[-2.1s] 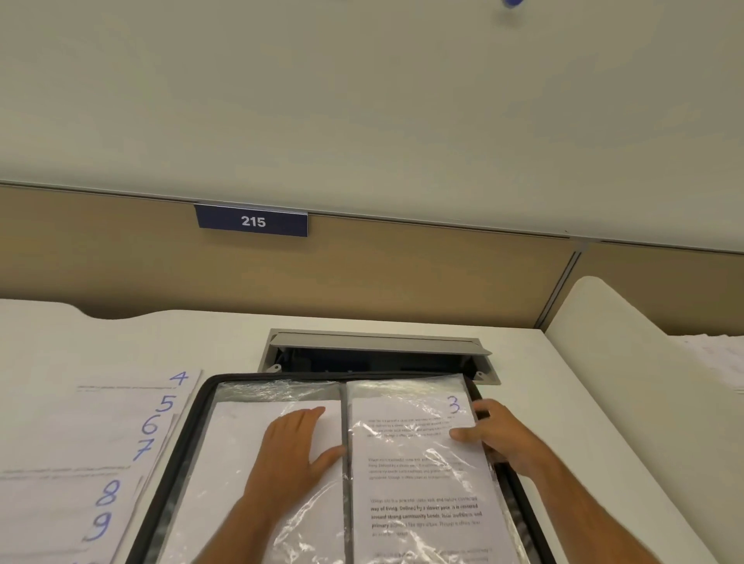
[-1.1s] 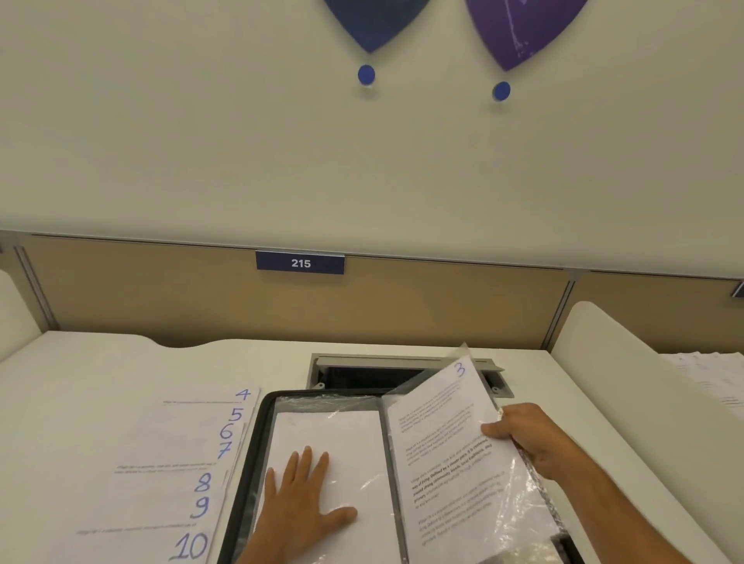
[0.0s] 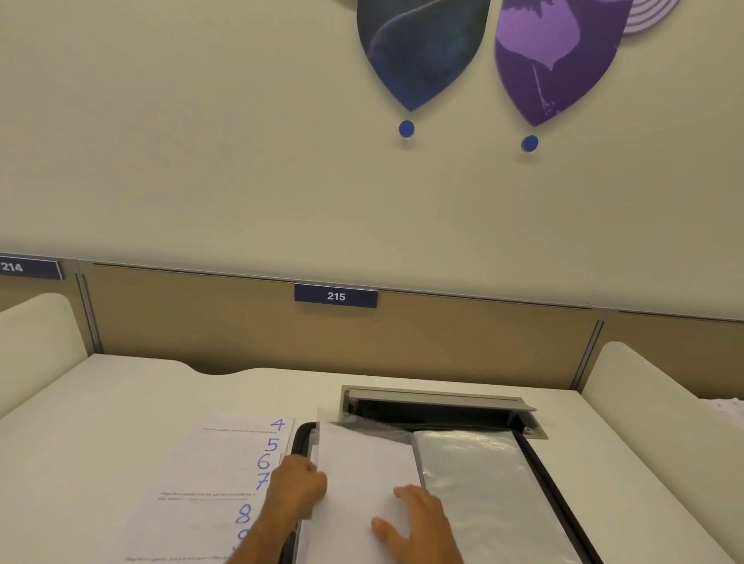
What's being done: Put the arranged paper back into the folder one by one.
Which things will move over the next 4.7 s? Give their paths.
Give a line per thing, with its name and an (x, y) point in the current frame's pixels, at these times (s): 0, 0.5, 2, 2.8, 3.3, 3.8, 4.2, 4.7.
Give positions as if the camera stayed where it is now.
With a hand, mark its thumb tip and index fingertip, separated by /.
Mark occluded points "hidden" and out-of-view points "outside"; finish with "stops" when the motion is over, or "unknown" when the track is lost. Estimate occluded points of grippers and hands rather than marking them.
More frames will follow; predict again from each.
plastic sleeve with sheet 3: (366, 506) (364, 502) (340, 449) stops
paper sheet numbered 4: (241, 424) (241, 424) (241, 424) (240, 424) (246, 410) (273, 369) (299, 354) (362, 416)
left hand: (315, 487)/(318, 490) (318, 502)/(307, 492) (284, 483)/(262, 426) (282, 479)/(259, 444) (280, 481)/(258, 455) (281, 482)/(261, 459) (286, 467)/(258, 452) (331, 423)/(318, 412)
right hand: (374, 516)/(386, 487) (377, 528)/(386, 527) (266, 424)/(290, 403) (267, 415)/(274, 410) (281, 382)/(285, 385) (314, 326)/(314, 327) (340, 314)/(339, 314) (403, 332)/(406, 320)

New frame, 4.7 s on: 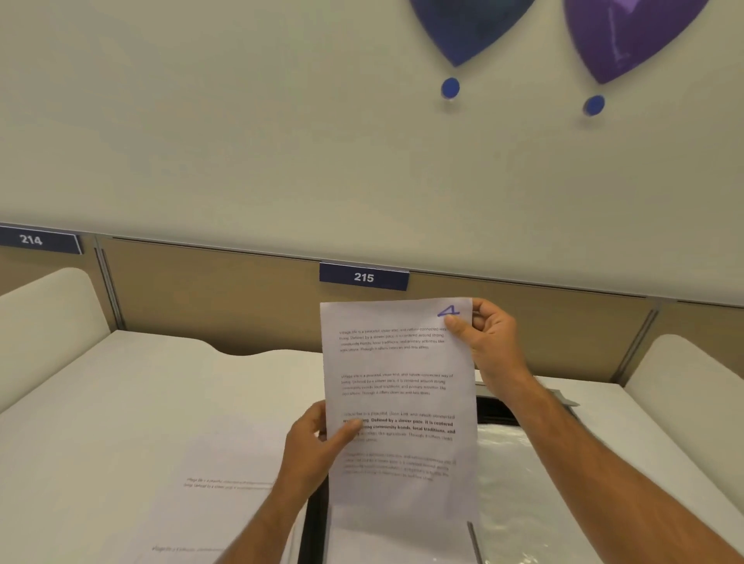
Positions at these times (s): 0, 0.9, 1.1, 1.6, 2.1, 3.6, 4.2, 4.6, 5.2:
paper sheet numbered 4: (401, 413) (513, 438) (542, 407) (586, 370) (571, 354) (523, 368) (517, 368) (502, 394) (507, 442)
clear plastic sleeve: (529, 506) (529, 506) (529, 506) (529, 506) (523, 500) (527, 498) (524, 491) stops
left hand: (368, 421)/(351, 406) (468, 429)/(473, 435) (464, 426)/(468, 431) (484, 429)/(474, 406) (471, 455)/(477, 446) (477, 460)/(485, 443) (463, 421)/(462, 421) (467, 422)/(467, 422) (473, 421)/(470, 420)
right hand: (449, 322)/(453, 309) (539, 439)/(533, 424) (568, 415)/(564, 401) (595, 383)/(599, 374) (578, 374)/(581, 368) (539, 383)/(536, 370) (534, 379)/(525, 368) (522, 398)/(515, 388) (526, 414)/(518, 407)

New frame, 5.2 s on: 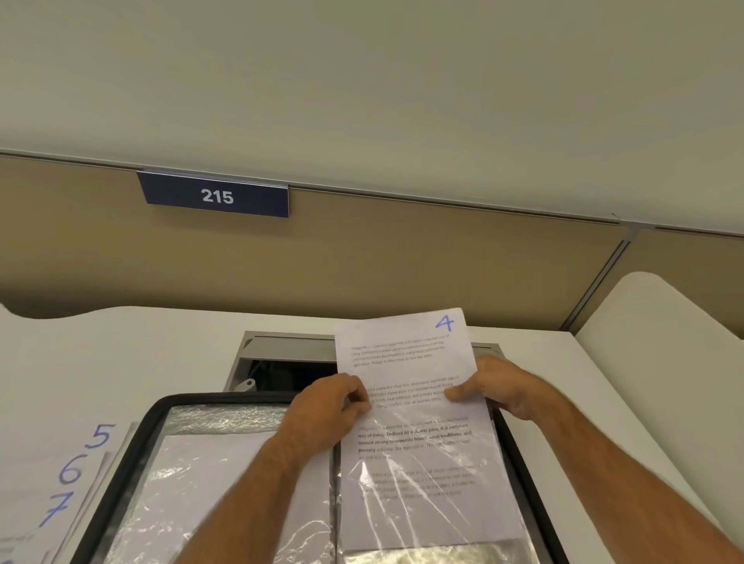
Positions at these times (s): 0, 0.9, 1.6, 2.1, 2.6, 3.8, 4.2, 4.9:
paper sheet numbered 4: (416, 424) (426, 471) (428, 514) (437, 529) (444, 545) (441, 544) (442, 553) outside
clear plastic sleeve: (428, 494) (432, 495) (438, 532) (438, 532) (438, 532) (444, 546) (445, 560) outside
left hand: (368, 401)/(365, 401) (371, 400)/(367, 401) (344, 456)/(322, 431) (331, 501)/(299, 427) (328, 502)/(299, 427) (323, 498)/(298, 428) outside/(262, 512) (331, 493)/(334, 478)
right hand: (443, 388)/(436, 376) (444, 377)/(446, 379) (414, 439)/(411, 403) (416, 422)/(419, 417) (406, 436)/(405, 428) (475, 474)/(486, 441) outside/(494, 539) (339, 509)/(358, 477)

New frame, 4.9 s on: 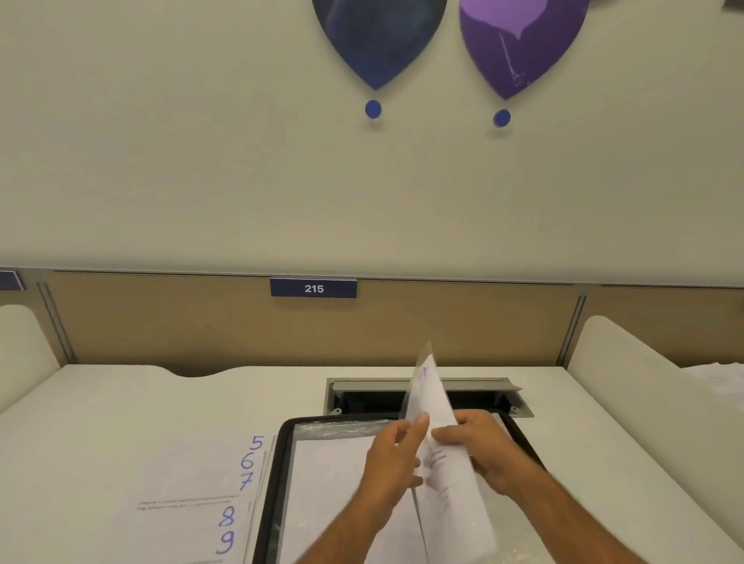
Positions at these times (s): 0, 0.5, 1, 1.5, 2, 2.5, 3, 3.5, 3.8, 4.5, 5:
paper sheet numbered 4: (448, 465) (369, 484) (346, 507) (351, 495) stops
clear plastic sleeve: (448, 462) (368, 480) (345, 502) (350, 490) stops
paper sheet numbered 5: (215, 444) (215, 444) (215, 444) (215, 444) (215, 444) (215, 444) (213, 448) (218, 441) (220, 428) (223, 382) (241, 348)
left hand: (426, 412)/(420, 425) (346, 451)/(348, 446) (302, 504)/(289, 497) (297, 511)/(288, 537) (258, 488)/(248, 499) (256, 500)/(235, 474) (253, 495)/(233, 464) (256, 496)/(235, 463) (255, 496)/(234, 455) (254, 498)/(236, 469) (252, 476)/(228, 461)
right hand: (427, 432)/(432, 424) (377, 440)/(369, 457) (348, 541)/(374, 516) (341, 545)/(364, 485) (340, 514)/(352, 509) (267, 438)/(275, 417) (247, 438)/(259, 438) (245, 425)/(254, 429) (255, 391)/(261, 399) (267, 327)/(269, 332) (288, 307)/(288, 310)

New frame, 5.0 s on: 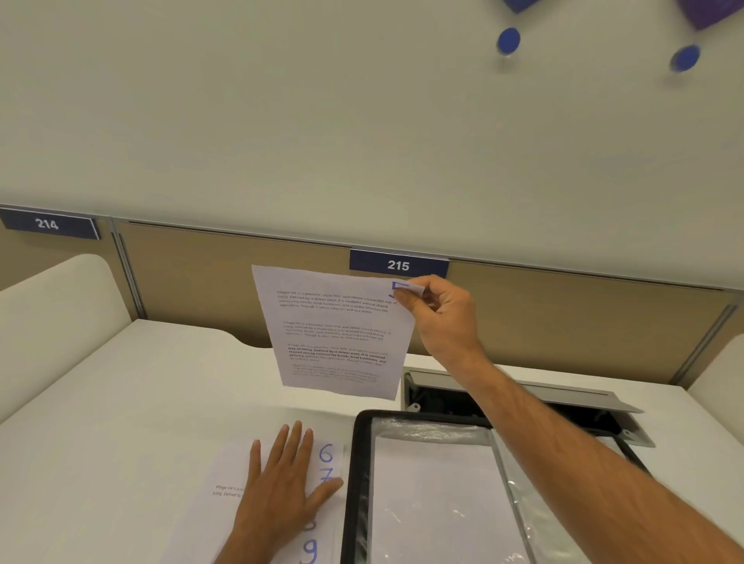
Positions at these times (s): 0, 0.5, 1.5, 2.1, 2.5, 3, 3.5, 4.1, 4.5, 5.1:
paper sheet numbered 5: (339, 334) (415, 377) (572, 466) (667, 406) (660, 385) (646, 351) (629, 344) (623, 347) (632, 340) (608, 333)
clear plastic sleeve: (552, 523) (552, 523) (552, 523) (552, 523) (552, 523) (592, 516) (591, 517) (592, 521) (591, 522) (582, 515)
left hand: (336, 477)/(303, 449) (376, 418)/(342, 390) (506, 446)/(500, 441) (527, 443)/(516, 429) (527, 441)/(523, 422) (520, 447)/(520, 444) (529, 440)/(519, 427) (524, 450)/(523, 443) (517, 467)/(528, 440) (523, 466)/(531, 451)
right hand: (400, 291)/(399, 294) (495, 292)/(489, 294) (624, 483)/(587, 448) (685, 414)/(670, 401) (668, 402)/(670, 390) (650, 382)/(651, 371) (632, 379)/(630, 367) (624, 381)/(623, 371) (628, 374)/(629, 364) (597, 372)/(603, 358)

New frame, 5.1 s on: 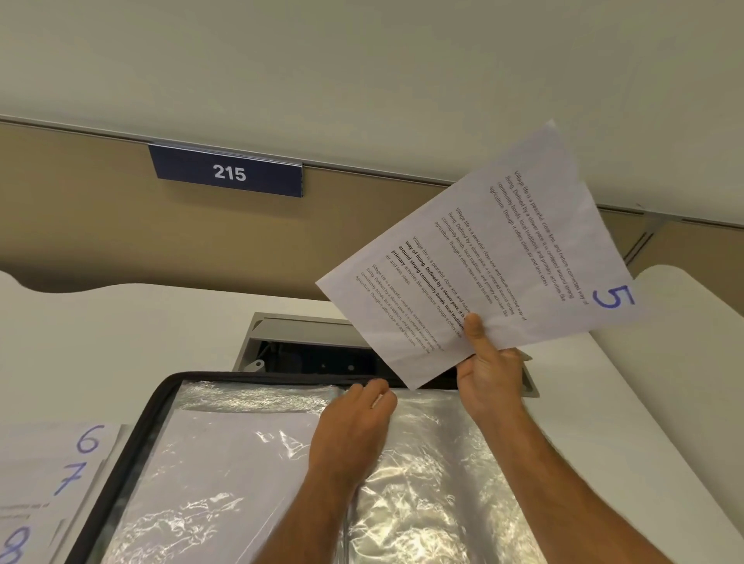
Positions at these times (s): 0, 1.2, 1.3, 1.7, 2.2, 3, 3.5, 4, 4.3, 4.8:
paper sheet numbered 5: (482, 265) (530, 258) (529, 256) (504, 260) (464, 306) (447, 321) (444, 324) (454, 322) (451, 332) (455, 315)
left hand: (377, 430)/(385, 414) (387, 425)/(396, 407) (381, 425)/(394, 411) (385, 426)/(396, 419) (401, 402)/(395, 402) (372, 398)/(368, 393) (371, 396)/(371, 389) (379, 393)/(379, 383) (376, 392)/(369, 383) (375, 400)/(365, 391)
right hand: (467, 317)/(483, 298) (506, 315)/(518, 297) (506, 313)/(519, 295) (487, 316)/(502, 293) (477, 336)/(481, 320) (466, 337)/(466, 322) (464, 344)/(463, 329) (468, 344)/(473, 331) (475, 355)/(474, 335) (472, 345)/(470, 325)

